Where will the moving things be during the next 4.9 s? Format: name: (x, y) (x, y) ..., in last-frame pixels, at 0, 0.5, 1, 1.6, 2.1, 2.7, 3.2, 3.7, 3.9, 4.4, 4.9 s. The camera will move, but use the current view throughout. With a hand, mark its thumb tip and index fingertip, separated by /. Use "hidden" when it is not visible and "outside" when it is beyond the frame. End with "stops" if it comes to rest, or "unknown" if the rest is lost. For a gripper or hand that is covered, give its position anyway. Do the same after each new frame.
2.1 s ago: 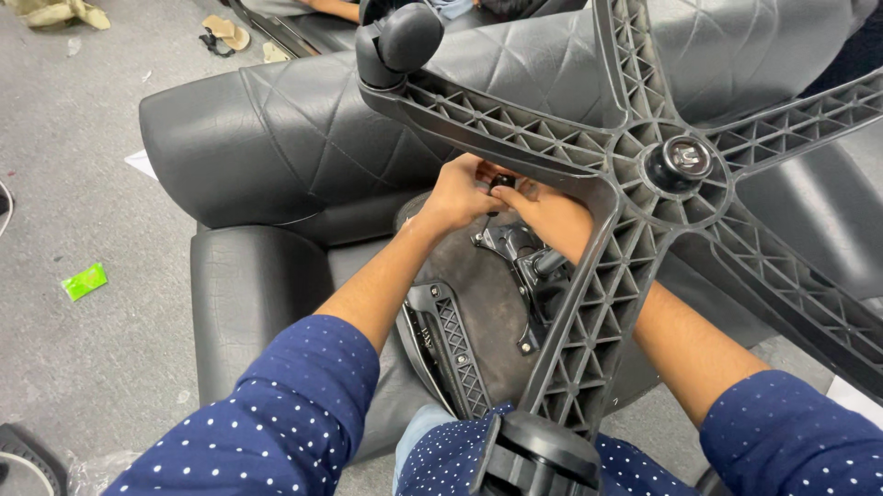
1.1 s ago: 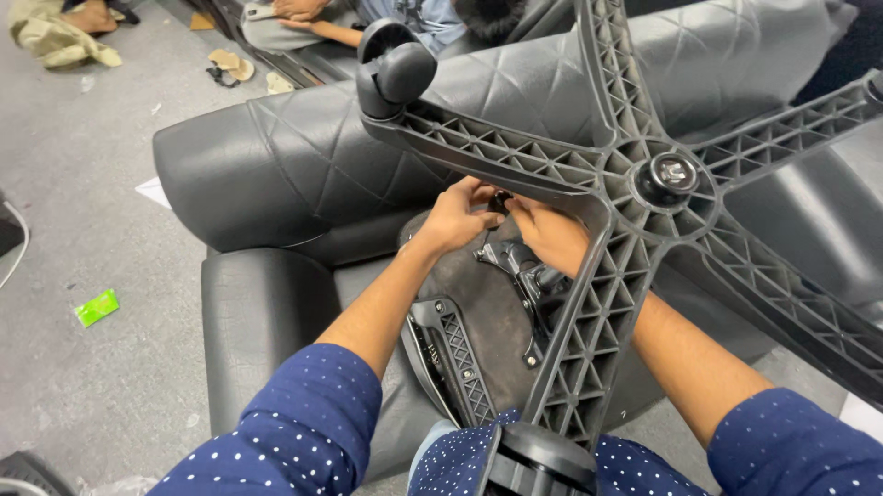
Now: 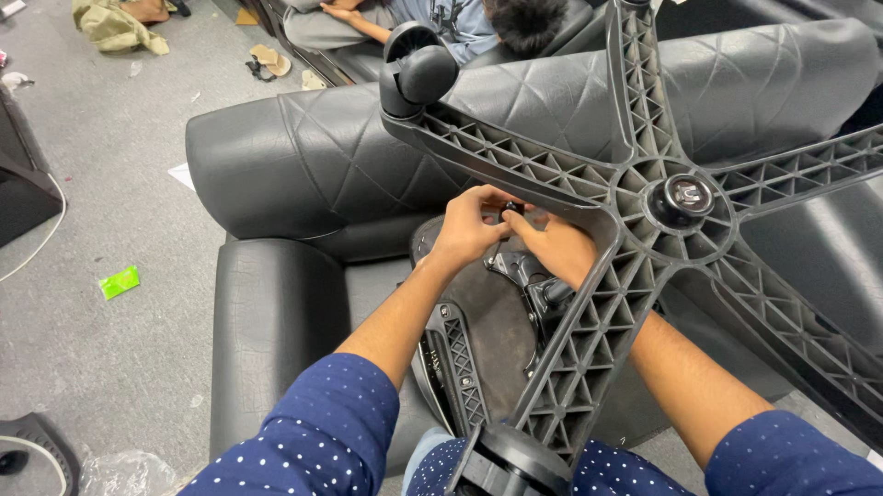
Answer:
right hand: (511, 217)/(527, 207) (519, 222)/(513, 204) (515, 218)/(513, 198) (515, 218)/(507, 199) (518, 217)/(517, 200) (516, 218)/(512, 196) (514, 221)/(505, 202) (513, 219)/(517, 201) (514, 221)/(522, 203) (512, 220)/(505, 198) (516, 214)/(515, 200)

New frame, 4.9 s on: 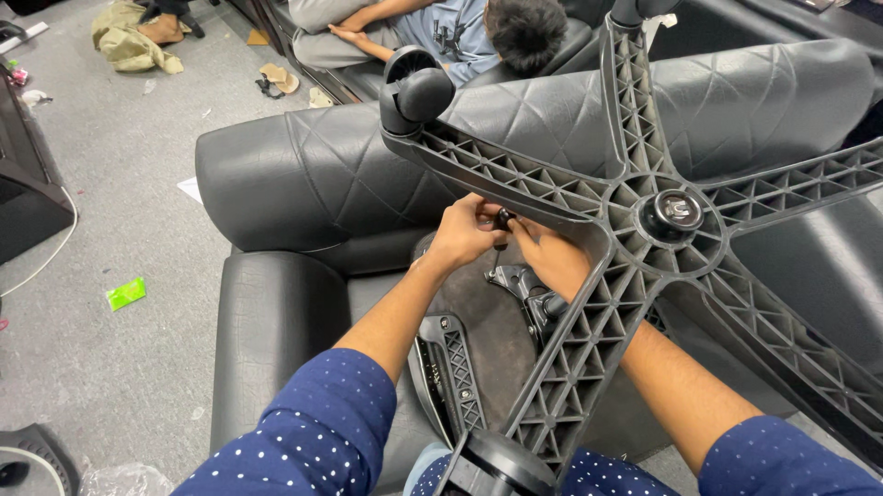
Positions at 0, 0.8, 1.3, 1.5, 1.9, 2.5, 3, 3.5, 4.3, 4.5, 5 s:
right hand: (516, 228)/(515, 214) (516, 230)/(520, 214) (512, 225)/(525, 211) (513, 228)/(528, 223) (515, 230)/(528, 223) (509, 231)/(513, 221) (504, 235)/(516, 217) (512, 245)/(508, 221) (512, 234)/(515, 218) stops

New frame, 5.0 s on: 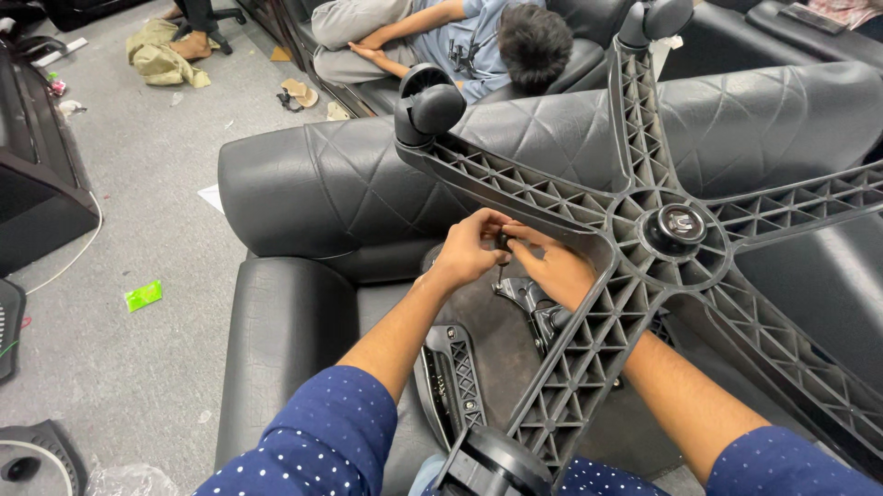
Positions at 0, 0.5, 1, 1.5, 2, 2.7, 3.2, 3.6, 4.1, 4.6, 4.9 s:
right hand: (513, 245)/(508, 231) (516, 245)/(510, 221) (521, 242)/(507, 222) (510, 242)/(517, 234) (510, 245)/(522, 222) (514, 245)/(528, 239) (518, 240)/(519, 237) (513, 243)/(511, 231) (511, 246)/(523, 232) (510, 248)/(527, 236) (510, 244)/(521, 239)

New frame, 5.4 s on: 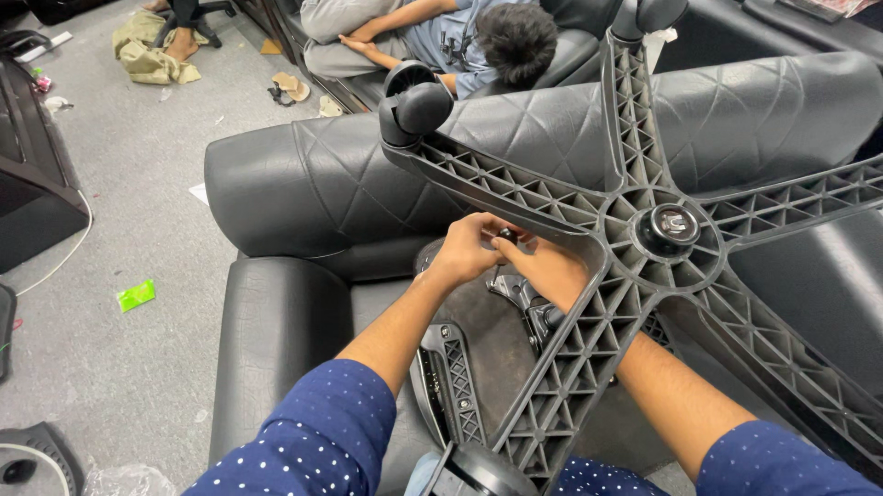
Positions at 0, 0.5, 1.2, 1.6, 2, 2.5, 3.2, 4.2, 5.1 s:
left hand: (504, 253)/(511, 228) (508, 242)/(506, 219) (511, 247)/(507, 222) (511, 244)/(508, 222) (521, 240)/(496, 224) (511, 241)/(506, 222) (510, 247)/(509, 228) stops

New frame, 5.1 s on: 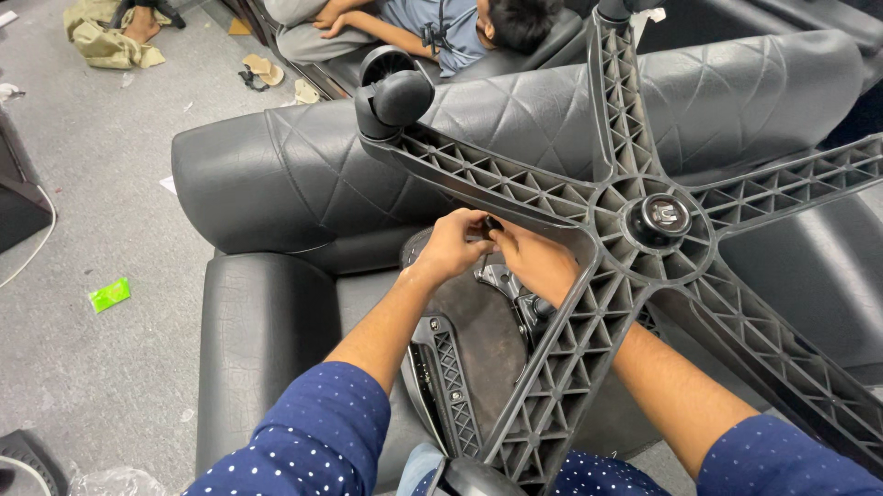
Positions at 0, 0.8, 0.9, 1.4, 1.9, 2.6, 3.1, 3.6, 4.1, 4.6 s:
left hand: (496, 245)/(494, 218) (500, 240)/(500, 217) (501, 238)/(496, 216) (503, 240)/(501, 216) (494, 251)/(493, 229) (503, 232)/(502, 218) (511, 241)/(508, 236) (496, 240)/(496, 221) stops
right hand: (497, 235)/(496, 219) (494, 236)/(510, 240) (492, 228)/(501, 227) (492, 229)/(502, 228) (492, 242)/(480, 223) (489, 222)/(497, 232) (478, 221)/(497, 229) (507, 224)/(505, 228) (505, 233)/(499, 223) (496, 228)/(500, 224)

